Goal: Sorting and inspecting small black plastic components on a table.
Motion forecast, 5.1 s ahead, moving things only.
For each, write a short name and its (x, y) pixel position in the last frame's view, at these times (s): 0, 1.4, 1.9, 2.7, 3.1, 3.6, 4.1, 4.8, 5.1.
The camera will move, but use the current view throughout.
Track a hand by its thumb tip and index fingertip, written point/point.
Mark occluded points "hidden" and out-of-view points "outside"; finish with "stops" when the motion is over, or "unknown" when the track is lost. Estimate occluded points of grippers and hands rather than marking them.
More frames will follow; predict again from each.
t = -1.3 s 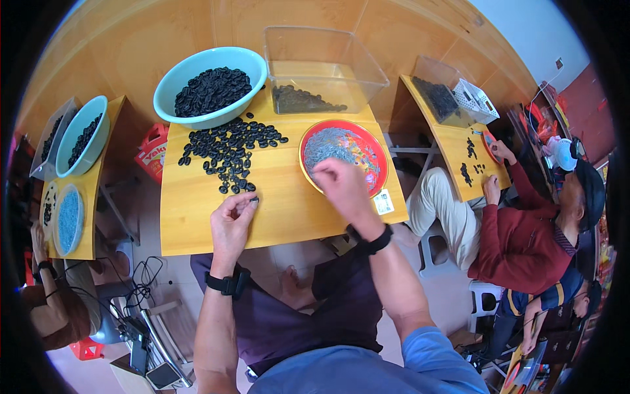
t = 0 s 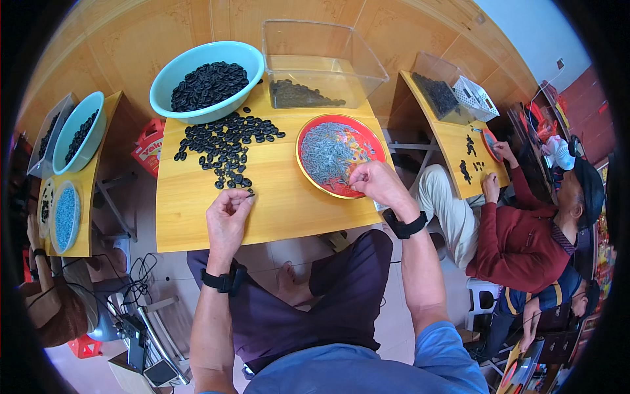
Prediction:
black oval plastic shell: hidden hidden hidden hidden hidden hidden (249, 182) (273, 199) (272, 200)
tiny metal spring: (348, 183) (262, 194) (262, 195) (260, 196) (260, 197) hidden hidden hidden hidden
left hand: (251, 198)/(248, 195) (252, 199)/(252, 188) (254, 199)/(254, 191) (255, 200)/(255, 193) (255, 200)/(254, 194) (234, 192)/(231, 185) (227, 189)/(225, 182) (238, 192)/(237, 184) (240, 192)/(238, 184)
right hand: (357, 186)/(354, 184) (269, 194)/(265, 190) (268, 194)/(265, 190) (266, 195)/(266, 193) (266, 196)/(265, 196) (272, 186)/(268, 184) (256, 183)/(253, 174) (285, 194)/(286, 192) (281, 191)/(280, 188)

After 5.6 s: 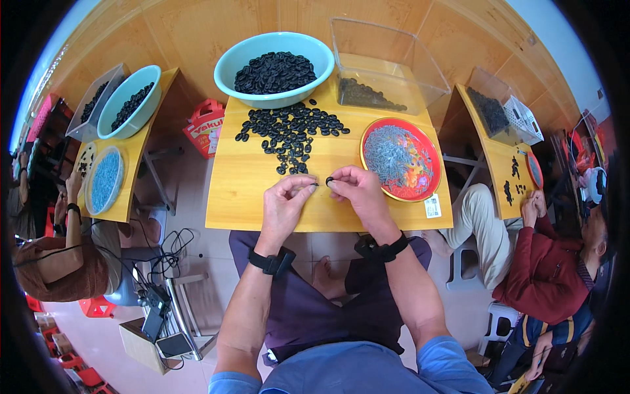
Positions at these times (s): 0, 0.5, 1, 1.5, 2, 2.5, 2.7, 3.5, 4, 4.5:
black oval plastic shell: (329, 181) (326, 184) (321, 186) (320, 187) (321, 195) (320, 200) (320, 200) (315, 194) (317, 181) (324, 184)
left hand: (311, 187)/(311, 181) (313, 187)/(312, 181) (313, 189)/(312, 183) (315, 189)/(313, 185) (322, 201)/(320, 190) (326, 208)/(320, 195) (326, 206)/(317, 197) (319, 197)/(313, 191) (323, 186)/(314, 180) (330, 188)/(320, 180)
right hand: (331, 184)/(331, 181) (331, 184)/(329, 180) (326, 187)/(323, 183) (327, 186)/(325, 182) (327, 190)/(327, 185) (323, 196)/(327, 191) (323, 196)/(328, 193) (320, 193)/(321, 190) (327, 178)/(322, 178) (331, 182)/(328, 178)

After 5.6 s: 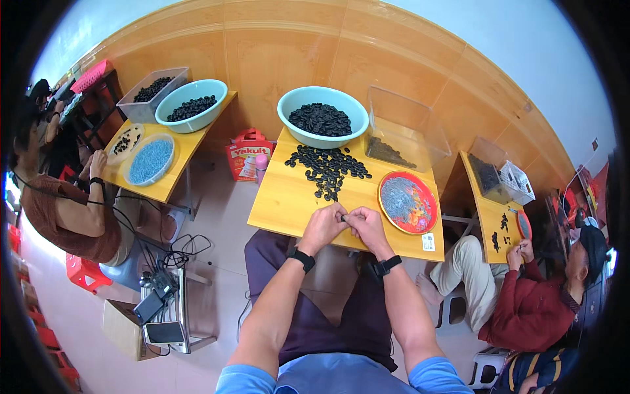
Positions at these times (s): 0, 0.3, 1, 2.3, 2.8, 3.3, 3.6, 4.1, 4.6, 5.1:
left hand: (349, 221)/(342, 216) (343, 226)/(342, 216) (324, 208)/(325, 205) (330, 224)/(330, 219) (348, 240)/(348, 240) stops
right hand: (346, 216)/(348, 219) (349, 220)/(352, 223) (346, 216)/(345, 212) (352, 248)/(354, 242) (357, 241)/(356, 237) (404, 226)/(405, 223) (415, 219)/(416, 212) (412, 215)/(413, 215) (413, 217)/(415, 219) (412, 221)/(410, 219)

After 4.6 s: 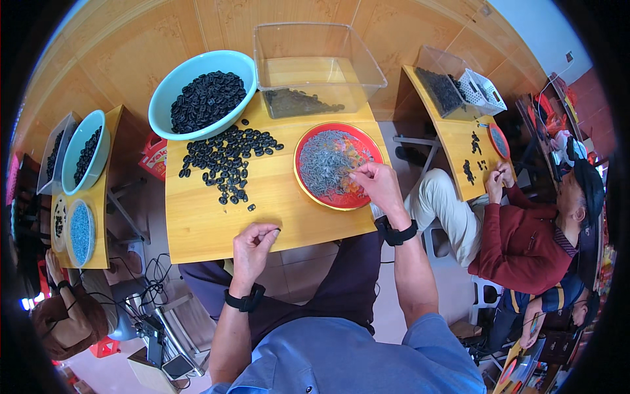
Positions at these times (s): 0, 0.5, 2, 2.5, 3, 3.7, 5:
small black plastic clip piece: (279, 229) (277, 229) (278, 225) (278, 224) (277, 224) (276, 222) (246, 214)
tiny metal spring: hidden (344, 181) (281, 225) (281, 224) (280, 224) (279, 222) hidden
left hand: (276, 232)/(275, 229) (275, 232)/(275, 230) (275, 229)/(274, 223) (276, 227)/(275, 222) (276, 227)/(275, 222) (274, 227)/(274, 221) (245, 215)/(244, 210)
right hand: (354, 175)/(357, 176) (354, 181)/(350, 179) (286, 225)/(284, 222) (285, 225)/(283, 223) (284, 225)/(283, 222) (282, 223)/(282, 221) (270, 200)/(263, 191)

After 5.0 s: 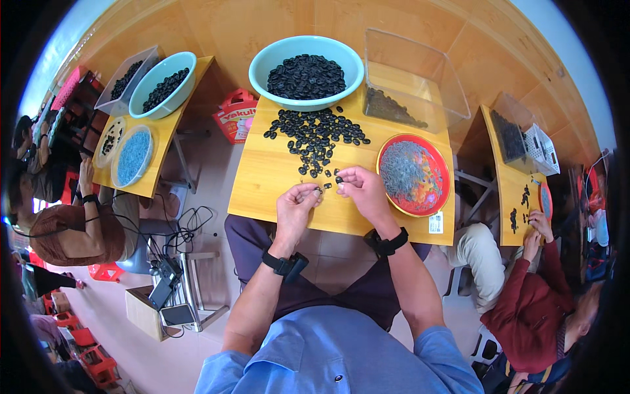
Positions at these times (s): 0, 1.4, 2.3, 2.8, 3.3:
black oval plastic shell: (340, 179) (328, 193) stops
right hand: (344, 185)/(340, 174) (336, 193)/(332, 190) stops

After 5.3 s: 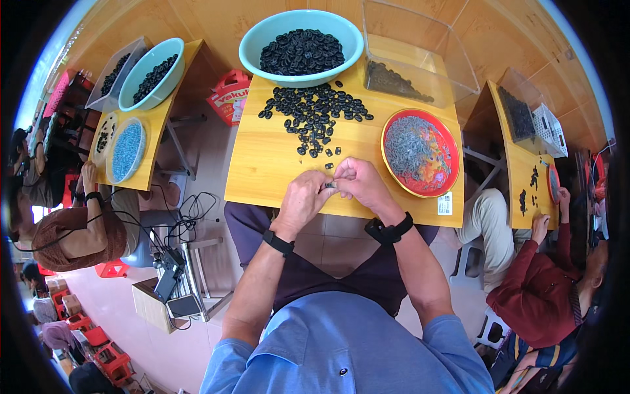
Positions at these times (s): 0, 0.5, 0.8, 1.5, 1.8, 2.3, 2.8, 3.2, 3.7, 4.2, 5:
small black plastic clip piece: hidden hidden hidden (314, 155) (310, 161) (317, 176) (331, 191) (320, 177) (320, 175) (319, 169) (339, 187)
left hand: (335, 189)/(328, 182) (332, 194)/(330, 184) (309, 172)/(307, 161) unknown
right hand: (336, 182)/(337, 177) (338, 182)/(338, 178) (355, 104)/(351, 97) (322, 159)/(315, 151) (320, 165)/(317, 159) (321, 181)/(323, 172) (341, 194)/(341, 187) (385, 177)/(387, 175) (385, 180)/(386, 177) (335, 168)/(336, 165) (366, 181)/(366, 179)

